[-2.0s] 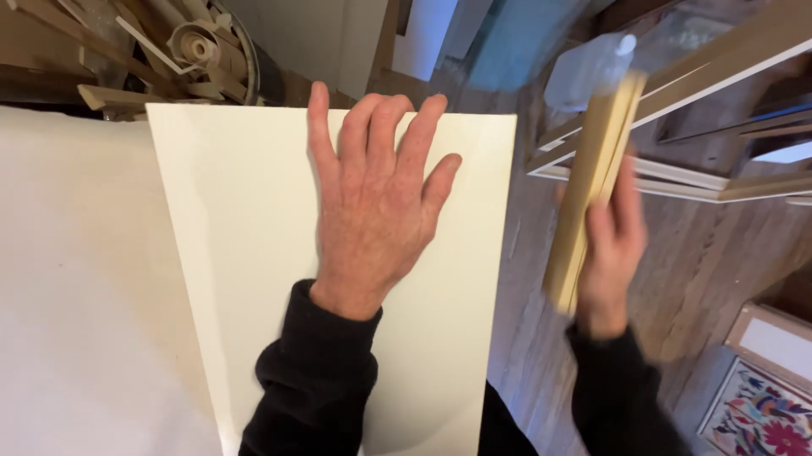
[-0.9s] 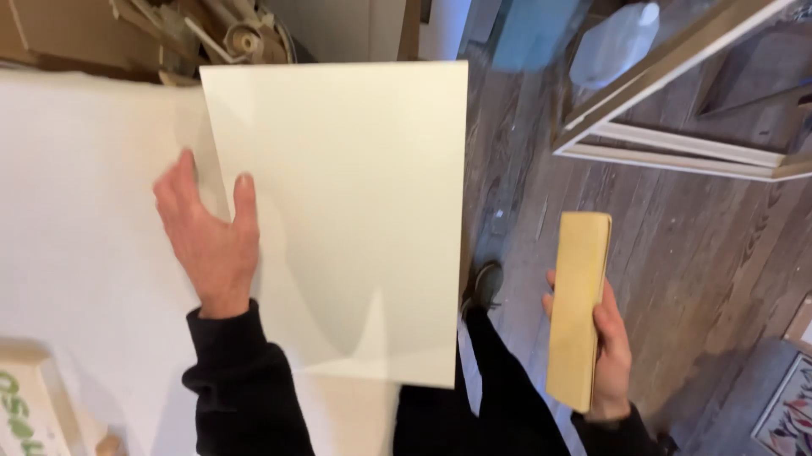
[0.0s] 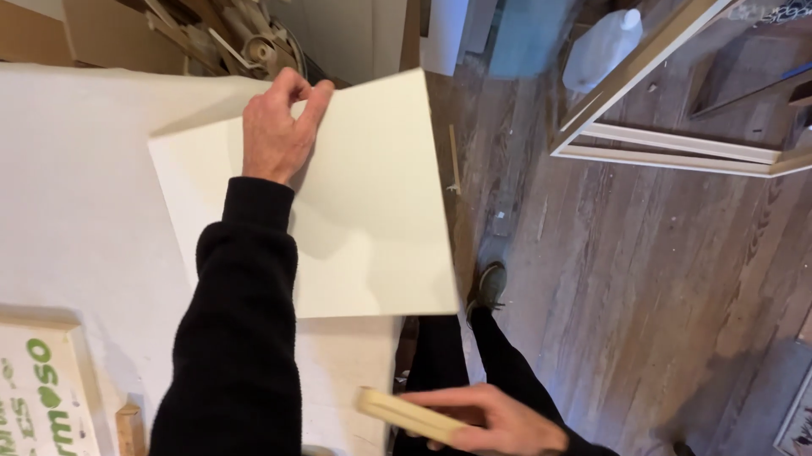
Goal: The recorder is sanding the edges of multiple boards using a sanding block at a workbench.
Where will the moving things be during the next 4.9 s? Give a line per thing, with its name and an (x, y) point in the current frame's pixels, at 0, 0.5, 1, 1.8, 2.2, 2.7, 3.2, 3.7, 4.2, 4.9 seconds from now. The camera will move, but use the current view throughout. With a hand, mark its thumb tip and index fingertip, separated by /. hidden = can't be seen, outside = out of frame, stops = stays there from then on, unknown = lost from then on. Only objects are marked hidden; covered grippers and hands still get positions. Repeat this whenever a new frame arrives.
white rectangular board: (311, 213) (311, 172) (317, 164) (310, 156) (302, 163) (301, 169) (300, 168) (298, 169) (292, 168) (299, 166)
long yellow sanding block: (431, 424) (473, 238) (485, 188) (486, 132) (483, 159) (464, 226) (471, 109) (472, 128) (450, 235) (468, 145)
left hand: (327, 89)/(303, 107) (378, 81)/(352, 68) (443, 74)/(424, 58) (442, 66)/(423, 58) (441, 69)/(420, 68) (439, 70)/(416, 71) (435, 67)/(411, 69) (436, 69)/(411, 71) (428, 66)/(406, 63) (434, 67)/(411, 67)
right hand: (448, 433)/(412, 395) (484, 238)/(485, 206) (495, 188)/(495, 159) (494, 138)/(501, 105) (484, 157)/(504, 123) (464, 215)/(486, 180) (466, 127)/(492, 86) (463, 144)/(489, 103) (449, 220)/(473, 180) (457, 162)/(487, 119)

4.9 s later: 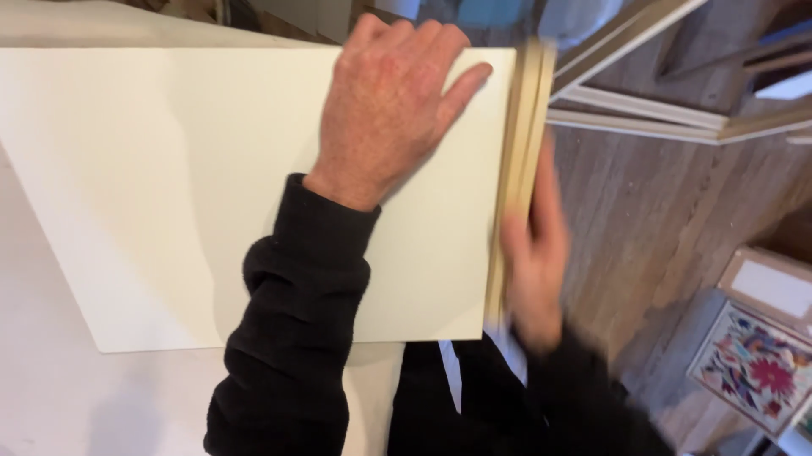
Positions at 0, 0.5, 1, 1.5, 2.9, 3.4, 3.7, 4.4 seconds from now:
white rectangular board: (269, 196) (263, 189) (273, 179) (273, 189) (251, 199) (251, 204) (256, 202) (267, 188)
long yellow sanding block: (519, 180) (499, 313) (516, 260) (534, 99) (498, 313) (513, 178) (606, 134) (565, 287)
left hand: (485, 69)/(446, 65) (485, 62)/(448, 51) (493, 47)/(453, 42) (494, 56)/(455, 51) (488, 65)/(444, 64) (476, 72)/(436, 70) (473, 71)/(438, 58) (460, 39)/(463, 24)
right hand: (508, 207)/(543, 142) (493, 325)/(517, 266) (505, 278)/(535, 218) (529, 124)/(563, 55) (489, 305)/(520, 249) (499, 196)/(537, 131) (612, 153)/(649, 102) (577, 281)/(588, 241)

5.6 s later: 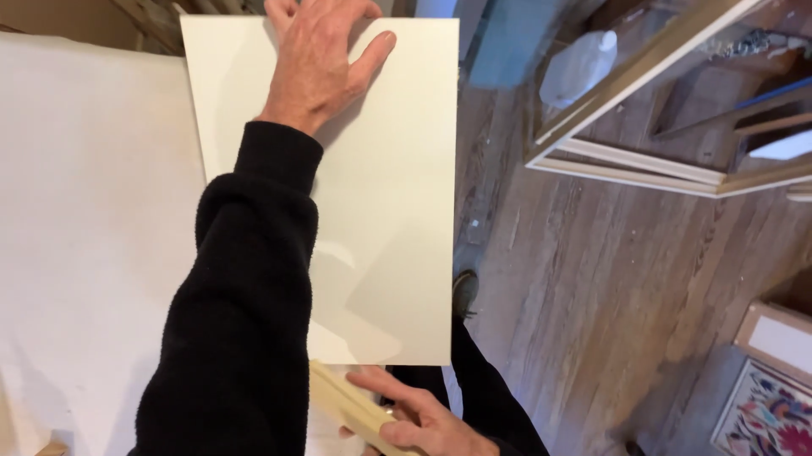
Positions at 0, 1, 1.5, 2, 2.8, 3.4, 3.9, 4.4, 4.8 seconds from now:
white rectangular board: (336, 190) hidden hidden (327, 154) (320, 162) (320, 160) (324, 164) stops
long yellow sanding block: (365, 415) (471, 300) (482, 263) (469, 301) (469, 225) (476, 75) (478, 88) (458, 211) (465, 227)
right hand: (389, 425)/(355, 379) (485, 302)/(474, 269) (491, 285)/(465, 257) (494, 273)/(480, 238) (478, 221)/(486, 184) (471, 103)/(501, 56) (469, 123)/(498, 76) (456, 189)/(481, 135) (462, 209)/(487, 160)

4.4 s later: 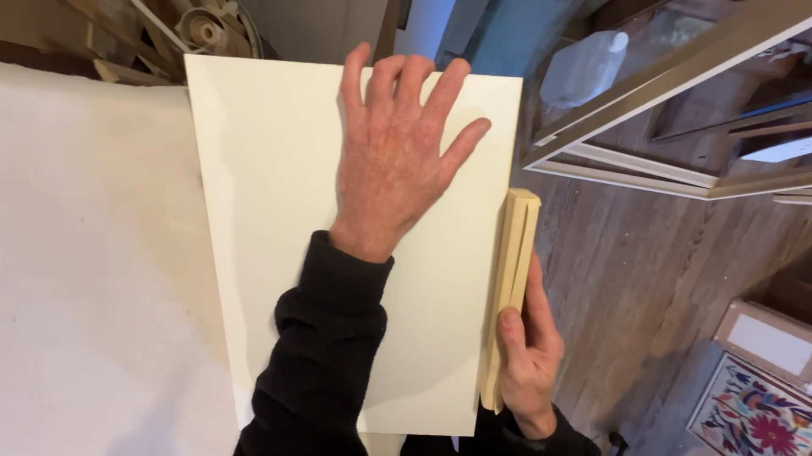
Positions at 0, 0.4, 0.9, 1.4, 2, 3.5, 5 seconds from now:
white rectangular board: (355, 250) (361, 248) (358, 240) (358, 244) (355, 252) (336, 217) (356, 216)
long yellow sanding block: (509, 299) (512, 309) (523, 203) (542, 96) (512, 296) (502, 367) (529, 146)
left hand: (483, 115)/(454, 57) (485, 112)/(456, 54) (490, 109)/(462, 48) (492, 105)/(462, 44) (486, 99)/(455, 37) (426, 183)/(403, 154) (489, 91)/(450, 21)
right hand: (506, 274)/(533, 212) (508, 289)/(534, 232) (520, 211)/(547, 153) (532, 149)/(562, 86) (512, 267)/(536, 211) (500, 402)/(526, 344) (525, 172)/(556, 115)

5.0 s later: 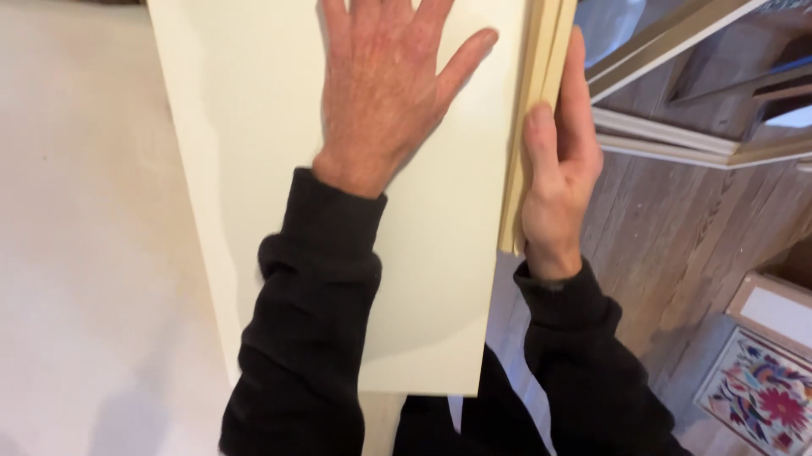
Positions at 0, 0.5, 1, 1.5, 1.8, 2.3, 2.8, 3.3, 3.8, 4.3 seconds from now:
white rectangular board: (349, 177) (337, 184) (331, 203) (335, 197) (321, 212) (330, 207) (353, 232) (309, 235) (319, 244) (308, 219)
long yellow sanding block: (533, 101) (522, 150) (500, 269) (512, 212) (504, 214) (645, 100) (492, 340) (421, 422) (522, 297) (512, 294)
left hand: (491, 38)/outside (480, 31)/outside (477, 41)/outside (477, 45)/outside (473, 44)/outside (271, 98)/(169, 11) (269, 225)/(154, 182) (336, 64)/(306, 63) (417, 127)/(388, 97) (486, 104)/(456, 97)
right hand: (528, 129)/(563, 67) (514, 173)/(550, 113) (498, 275)/(526, 221) (508, 216)/(536, 159) (499, 213)/(530, 150) (670, 103)/(696, 30) (531, 360)/(488, 285) (469, 434)/(437, 403) (544, 299)/(527, 253) (534, 297)/(518, 254)

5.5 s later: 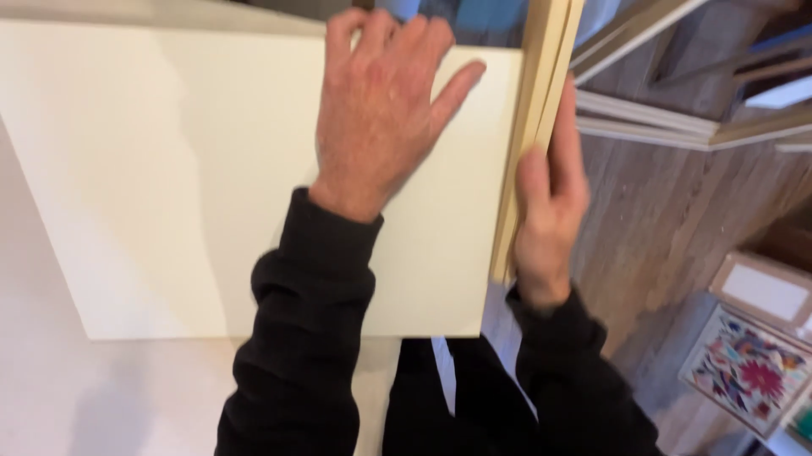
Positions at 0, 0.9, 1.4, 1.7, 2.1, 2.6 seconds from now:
white rectangular board: (266, 186) (248, 183) (253, 191) (248, 189) (242, 189) (238, 185)
long yellow sanding block: (535, 120) (503, 263) (494, 307) (499, 283) (498, 254) (487, 311)
left hand: (473, 68)/(430, 58) (469, 55)/(423, 48) (457, 71)/(421, 57) (462, 63)/(417, 59) stops
right hand: (529, 148)/(562, 84) (500, 274)/(529, 218) (491, 298)/(518, 244) (492, 295)/(523, 242) (494, 270)/(526, 216) (485, 296)/(513, 245)

